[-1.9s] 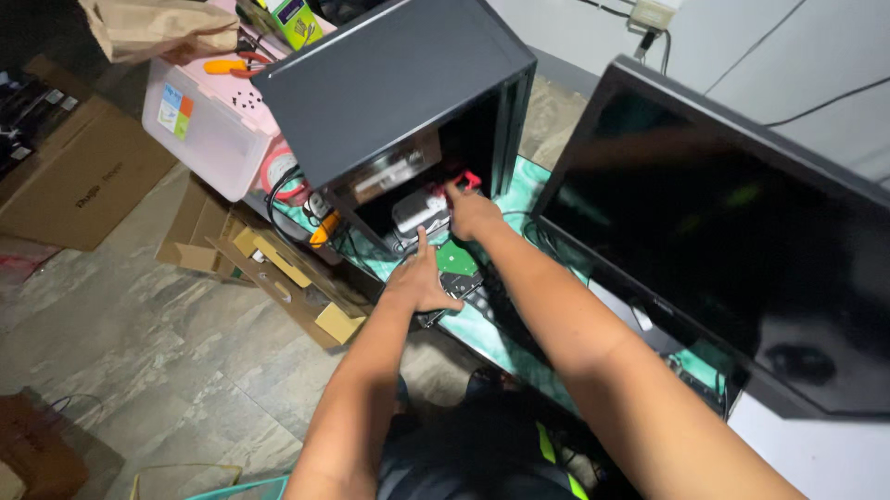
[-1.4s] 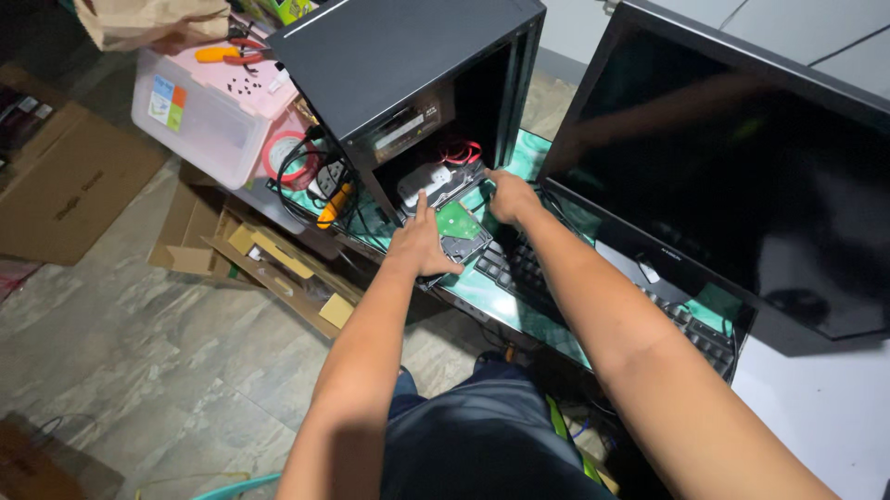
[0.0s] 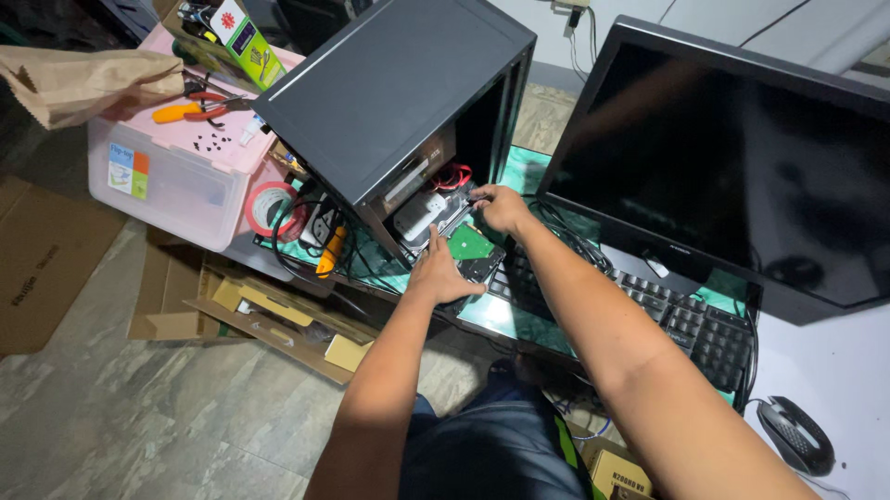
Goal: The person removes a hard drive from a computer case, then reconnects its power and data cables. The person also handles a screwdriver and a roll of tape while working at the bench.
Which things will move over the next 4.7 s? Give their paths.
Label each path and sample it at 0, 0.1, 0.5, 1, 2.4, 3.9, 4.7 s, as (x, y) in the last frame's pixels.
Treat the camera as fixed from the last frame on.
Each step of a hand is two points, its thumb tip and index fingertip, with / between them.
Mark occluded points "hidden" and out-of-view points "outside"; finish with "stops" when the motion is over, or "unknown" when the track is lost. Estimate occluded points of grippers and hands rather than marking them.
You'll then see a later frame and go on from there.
hard drive with green circuit board: (473, 256) (473, 259) (473, 267) (472, 272) (462, 282) (460, 286) (467, 287)
left hand: (482, 294)/(436, 232) (482, 297)/(437, 237) (483, 308)/(441, 244) (481, 313)/(441, 249) (477, 323)/(442, 260) (469, 325)/(439, 262) (477, 331)/(444, 264)

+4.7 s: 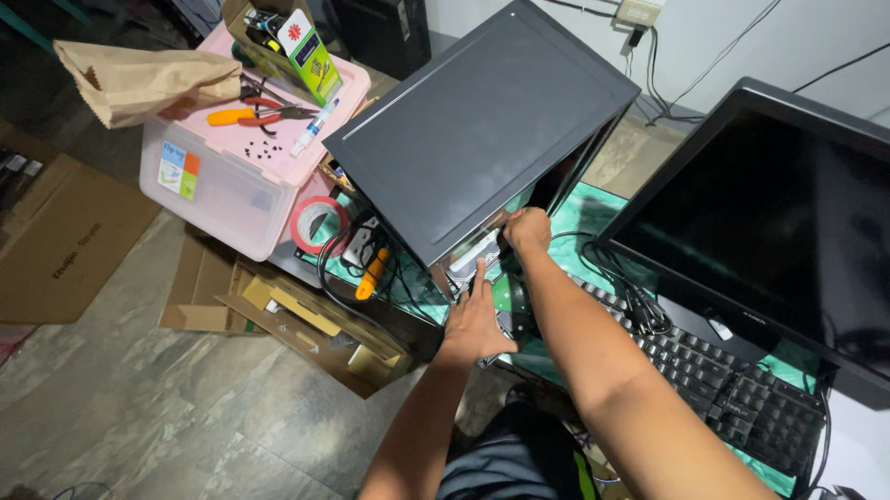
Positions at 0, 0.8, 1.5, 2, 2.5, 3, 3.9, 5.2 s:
red SATA data cable: (512, 217) (515, 217) hidden hidden hidden hidden (508, 210) (478, 206)
left hand: (512, 352)/(482, 279) (496, 336)/(480, 279) (500, 341)/(483, 281) (514, 348)/(482, 277) (508, 343)/(483, 277) (493, 335)/(485, 281) (510, 347)/(479, 279) (517, 321)/(475, 256)
right hand: (515, 217)/(515, 219) (518, 214)/(519, 214) (519, 216)/(522, 215) (517, 211)/(524, 210) (510, 196)/(521, 194) (544, 193)/(531, 211) (520, 223)/(523, 205) (500, 225)/(490, 213)

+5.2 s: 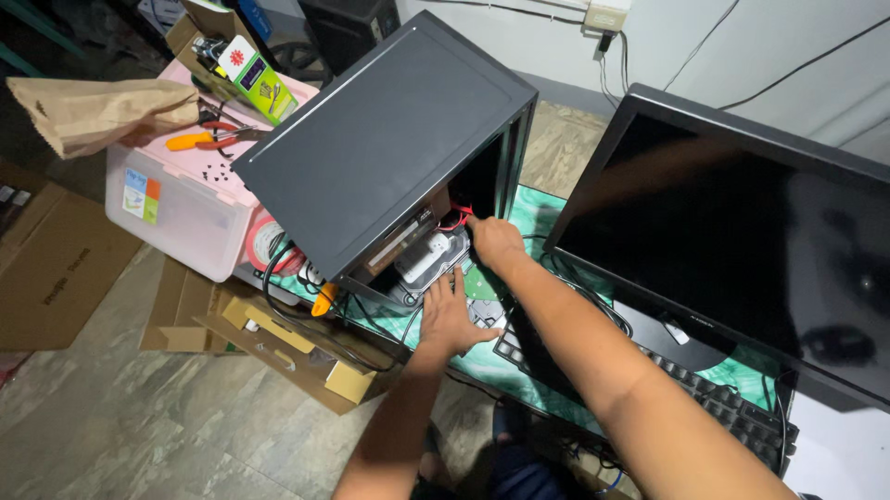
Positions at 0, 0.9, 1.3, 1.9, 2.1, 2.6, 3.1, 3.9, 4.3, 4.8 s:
hard drive with green circuit board: (483, 300) (471, 316) stops
left hand: (498, 330)/(453, 266) (440, 278)/(462, 248) (436, 279)/(460, 247) (441, 281)/(461, 252) (443, 277)/(464, 250) (441, 278)/(466, 250) (443, 280)/(467, 250) (457, 281)/(471, 264) (460, 283)/(478, 255) (460, 283)/(476, 263)
right hand: (480, 234)/(470, 223) (471, 242)/(476, 242) (474, 238)/(474, 235) (479, 236)/(479, 236) (485, 230)/(483, 230) (483, 235)/(483, 231) (477, 237)/(470, 227) (470, 237)/(474, 225) (461, 220)/(457, 204) (458, 218)/(452, 199)

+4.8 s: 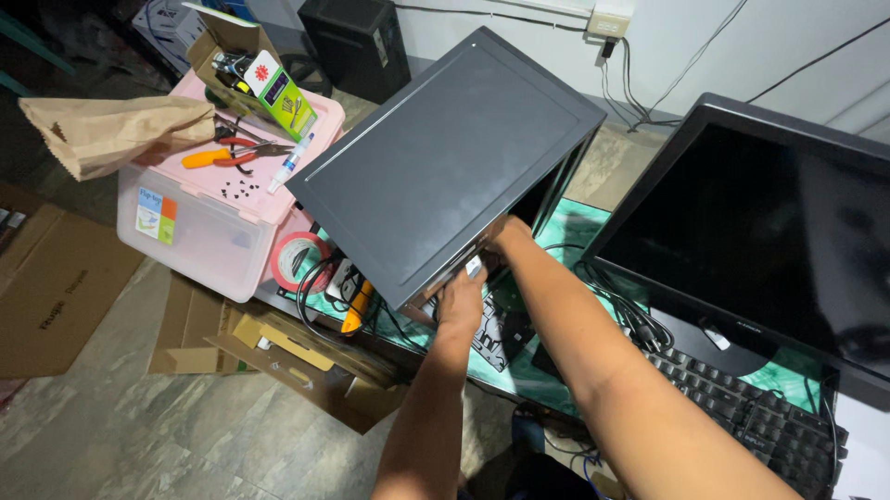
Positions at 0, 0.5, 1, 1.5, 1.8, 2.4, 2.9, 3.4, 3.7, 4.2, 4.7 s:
red SATA data cable: hidden hidden hidden hidden hidden hidden hidden hidden hidden (501, 259) (483, 256)
left hand: (471, 291)/(485, 270) (472, 288)/(488, 263) (466, 290)/(487, 258) (462, 291)/(483, 259) (464, 284)/(484, 262) (459, 287)/(487, 261) (468, 286)/(495, 258) (469, 291)/(496, 261) (476, 282)/(496, 262) (476, 266)/(475, 267) (473, 279)/(468, 261)
right hand: (466, 226)/(459, 207) (463, 217)/(455, 197) (460, 214)/(450, 192) (455, 212)/(445, 189) (456, 211)/(443, 187) (461, 207)/(449, 181) (469, 203)/(457, 175) (478, 212)/(460, 186) (478, 211)/(470, 189) (481, 299)/(482, 278) (503, 267)/(492, 262)

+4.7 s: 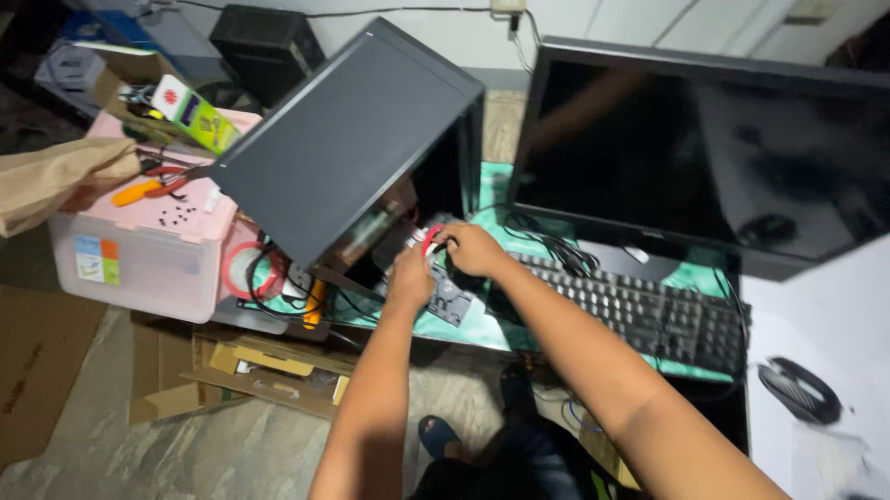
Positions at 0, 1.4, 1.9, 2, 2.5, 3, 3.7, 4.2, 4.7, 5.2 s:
red SATA data cable: (432, 237) (432, 233) (427, 253) stops
left hand: (428, 262)/(420, 246) (413, 274)/(399, 252) (424, 268)/(409, 259) (425, 269)/(410, 260) (425, 268)/(412, 265) (426, 270)/(410, 268) (426, 269)/(414, 267) (431, 267)/(417, 258) (437, 268)/(410, 254) (435, 265)/(409, 256)
right hand: (453, 244)/(442, 241) (446, 221)/(441, 217) (437, 233)/(438, 234) (437, 232)/(439, 234) (436, 237)/(434, 232) (432, 232)/(431, 230) (447, 229)/(442, 224) (448, 228)/(449, 228) (451, 220)/(453, 222) (449, 216)/(448, 221)

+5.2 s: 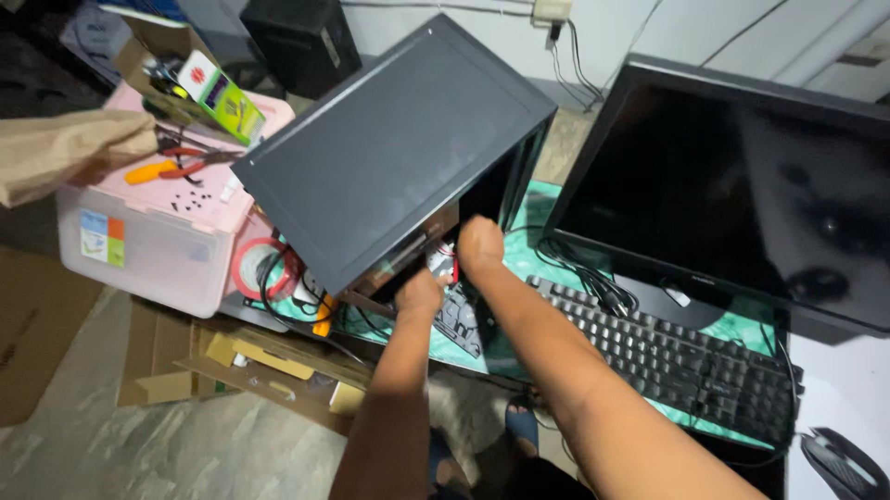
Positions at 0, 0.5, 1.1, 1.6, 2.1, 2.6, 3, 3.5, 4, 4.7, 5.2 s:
hard drive with green circuit board: (462, 315) (462, 315) (462, 315) (462, 315) (462, 315) (462, 315) (476, 290) (453, 314) (446, 316) (447, 304) (446, 303)
red SATA data cable: (453, 264) (461, 250) (467, 239) (467, 239) (466, 231) (459, 236) (474, 238) (460, 235) stops
left hand: (451, 275)/(424, 262) (444, 267)/(435, 248) (416, 320)/(416, 325) (388, 146)/(328, 103) (345, 128)/(318, 96) (456, 339)/(451, 321) (492, 313)/(449, 262) (466, 342)/(417, 291) (462, 333)/(408, 292) (474, 325)/(409, 290) (471, 325)/(409, 288)
right hand: (470, 226)/(469, 231) (473, 252)/(482, 249) (410, 223)/(411, 203) (392, 217)/(405, 179) (460, 252)/(452, 233) (441, 249)/(455, 244) (490, 248)/(484, 250) (482, 244)/(471, 246) (458, 250)/(453, 245) stops

